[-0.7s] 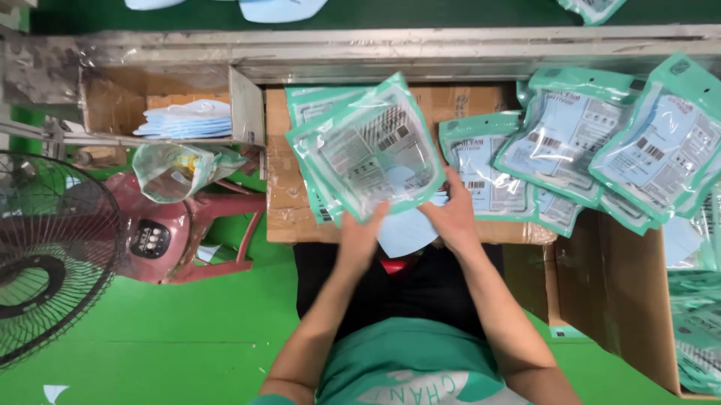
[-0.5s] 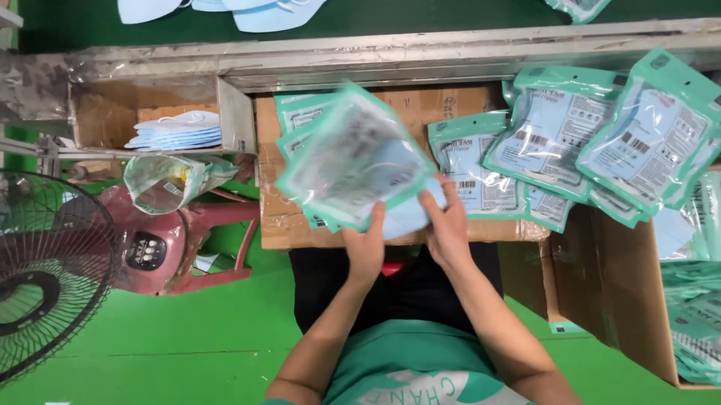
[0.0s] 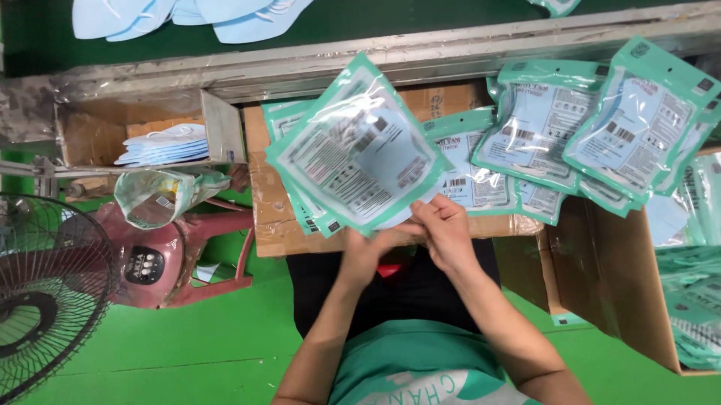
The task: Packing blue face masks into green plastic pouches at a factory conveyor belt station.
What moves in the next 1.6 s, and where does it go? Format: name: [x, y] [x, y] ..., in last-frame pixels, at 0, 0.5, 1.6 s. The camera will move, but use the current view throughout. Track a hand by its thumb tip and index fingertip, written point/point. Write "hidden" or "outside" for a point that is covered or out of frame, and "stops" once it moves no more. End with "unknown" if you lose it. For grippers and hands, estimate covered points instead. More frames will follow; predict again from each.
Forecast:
green plastic pouch with clear window: [359, 146] [397, 180] [423, 244]
stack of blue face masks: [389, 164] [397, 183] [425, 252]
left hand: [387, 229]/[386, 205] [423, 258]/[424, 253] [399, 237]/[397, 231]
right hand: [417, 203]/[405, 196] [433, 209]/[433, 205] [447, 216]/[447, 213]

